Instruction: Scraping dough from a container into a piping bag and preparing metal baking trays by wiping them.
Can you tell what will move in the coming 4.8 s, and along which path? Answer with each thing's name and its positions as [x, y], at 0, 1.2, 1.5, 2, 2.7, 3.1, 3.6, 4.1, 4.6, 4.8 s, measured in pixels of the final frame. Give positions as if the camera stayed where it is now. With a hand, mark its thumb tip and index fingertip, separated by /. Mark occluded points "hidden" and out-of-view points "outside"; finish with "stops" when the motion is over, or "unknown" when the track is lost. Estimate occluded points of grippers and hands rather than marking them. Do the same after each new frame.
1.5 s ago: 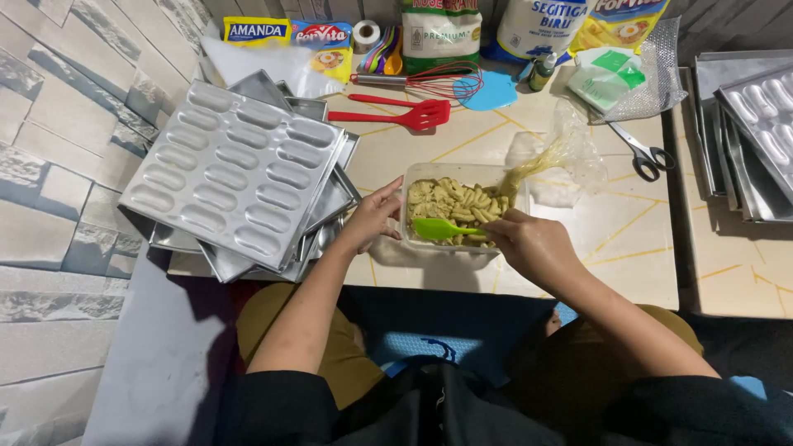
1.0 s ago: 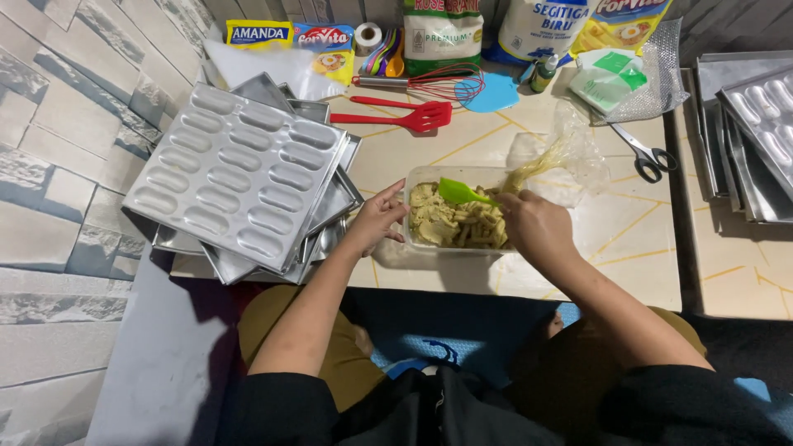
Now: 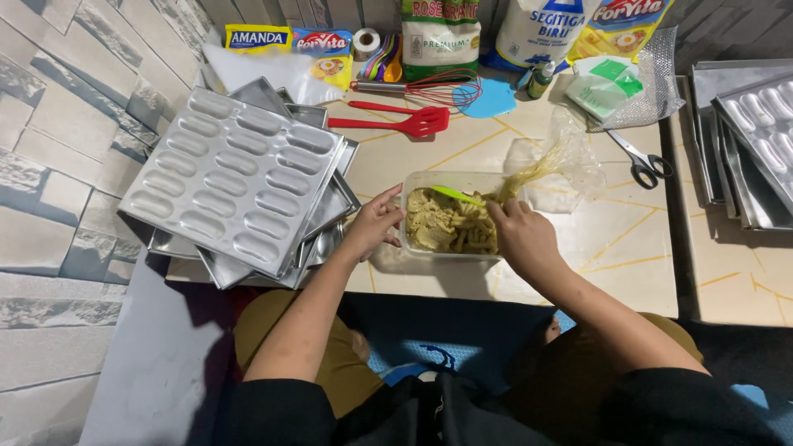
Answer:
green silicone spatula: [463, 197] [472, 197] [475, 195] [479, 199] [482, 205] [459, 195] [442, 233] [443, 240] [440, 203] [459, 194]
right hand: [507, 222]/[494, 212] [514, 209]/[511, 213] [517, 211]/[514, 211] [513, 227]/[504, 219] [526, 222]/[519, 223] [485, 210]/[478, 202] [483, 239]/[481, 243] [474, 237]/[466, 238] [479, 217]/[473, 213] [492, 208]/[487, 204]

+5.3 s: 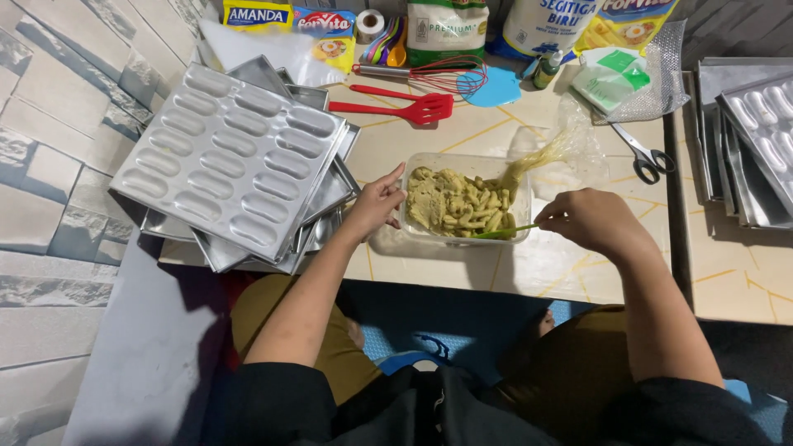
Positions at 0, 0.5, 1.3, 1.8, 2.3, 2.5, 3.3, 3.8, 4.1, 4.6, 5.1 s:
green silicone spatula: [508, 232] [472, 192] [462, 218] [463, 189] [442, 221] [439, 205] [477, 179] [440, 202] [454, 217] [440, 197] [442, 212]
right hand: [544, 225]/[545, 222] [514, 194]/[514, 191] [499, 208]/[501, 211] [502, 197]/[500, 190] [478, 216]/[478, 217] [482, 209]/[476, 209] [511, 194]/[505, 191] [481, 211]/[482, 212] [501, 225]/[499, 225] [480, 210]/[473, 207] [496, 219]/[490, 218]

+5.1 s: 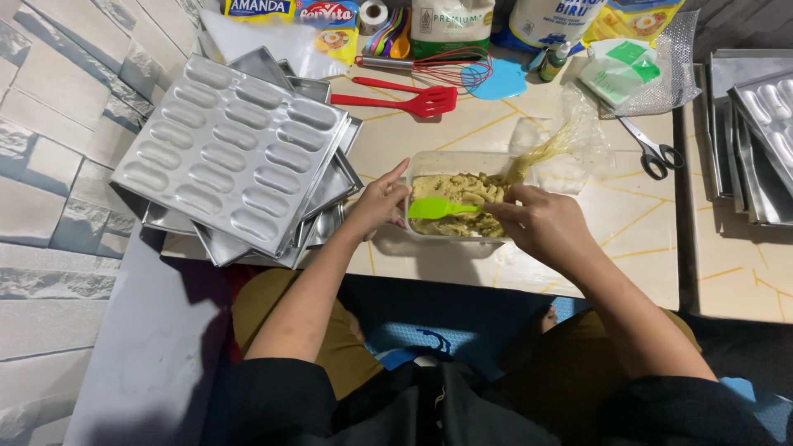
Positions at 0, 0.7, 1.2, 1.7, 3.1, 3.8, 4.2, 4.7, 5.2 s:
green silicone spatula: [446, 208] [514, 196] [536, 187] [504, 179] [477, 193] [470, 204] [489, 177] [474, 182] [488, 211]
clear plastic container of dough: [465, 198] [476, 213] [479, 217] [466, 220] stops
clear piping bag with dough: [558, 142] [533, 127] [533, 122] [448, 119] [400, 135] [409, 127] stops
left hand: [409, 194]/[406, 162] [421, 233]/[402, 197] [417, 189]/[418, 171] [436, 190]/[424, 172] [428, 166]/[429, 161] [424, 215]/[413, 197] [424, 204]/[416, 189] stops
right hand: [501, 215]/[495, 214] [565, 212]/[559, 211] [569, 216]/[568, 217] [554, 202]/[543, 201] [519, 213]/[507, 209] [513, 216]/[505, 216] [528, 205]/[519, 196] [505, 200]/[500, 194] [531, 222]/[528, 233]

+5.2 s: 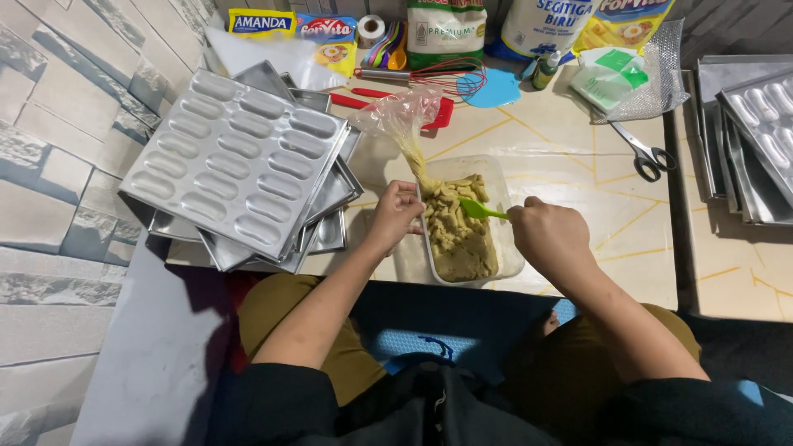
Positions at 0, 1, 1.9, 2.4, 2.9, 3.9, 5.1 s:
green silicone spatula: [484, 212] [442, 228] [500, 199] [454, 235] [466, 197] [479, 181] [466, 257]
left hand: [423, 206]/[415, 190] [421, 206]/[416, 183] [420, 207]/[416, 180] [421, 205]/[416, 181] [423, 204]/[417, 179] [421, 204]/[417, 179] [428, 228]/[416, 188]
right hand: [527, 221]/[524, 232] [463, 247]/[464, 239] [539, 224]/[536, 221] [491, 247]/[489, 250] [506, 230]/[498, 226] [507, 197]/[502, 188] [512, 267]/[498, 262]

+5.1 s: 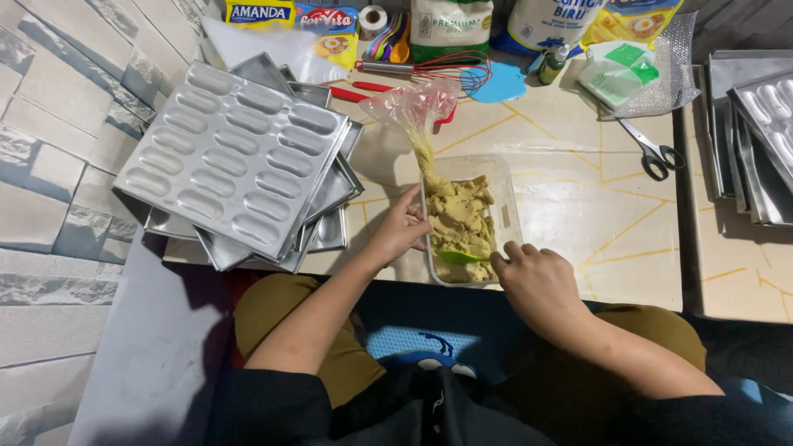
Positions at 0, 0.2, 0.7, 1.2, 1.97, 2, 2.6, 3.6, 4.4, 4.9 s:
green silicone spatula: [468, 258] [458, 237] [470, 200] [482, 186] [450, 211] [448, 209] [472, 188] [496, 179] [457, 222] [489, 166]
left hand: [430, 228]/[418, 187] [423, 224]/[417, 182] [421, 220]/[417, 177] [423, 218]/[417, 175] [425, 216]/[419, 176] [426, 216]/[419, 176] [425, 212]/[420, 173] [439, 207]/[423, 173] [433, 210]/[423, 172] [432, 205]/[422, 169]
right hand: [516, 270]/[502, 263] [505, 245]/[489, 241] [509, 214]/[501, 208] [518, 212]/[513, 201] [482, 227]/[480, 220] [482, 225]/[481, 217] [509, 210]/[504, 204] [527, 206]/[521, 197] [495, 239]/[487, 234] [510, 173]/[511, 173]

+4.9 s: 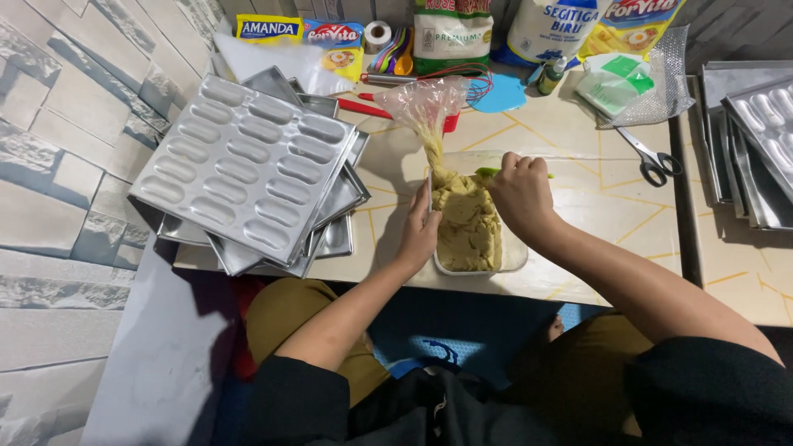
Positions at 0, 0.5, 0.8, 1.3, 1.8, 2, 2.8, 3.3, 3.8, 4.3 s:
green silicone spatula: [491, 173] [483, 188] [472, 204] [473, 228] [498, 197] [501, 208] [512, 255] [518, 248] [510, 224] [488, 218]
right hand: [511, 180]/[513, 180] [515, 190]/[518, 192] [511, 219]/[506, 216] [518, 252]/[512, 246] [522, 218]/[522, 216] [514, 207]/[514, 215] [543, 249]/[535, 245] [551, 245]/[548, 240] [559, 226]/[546, 222] [523, 229]/[515, 217]

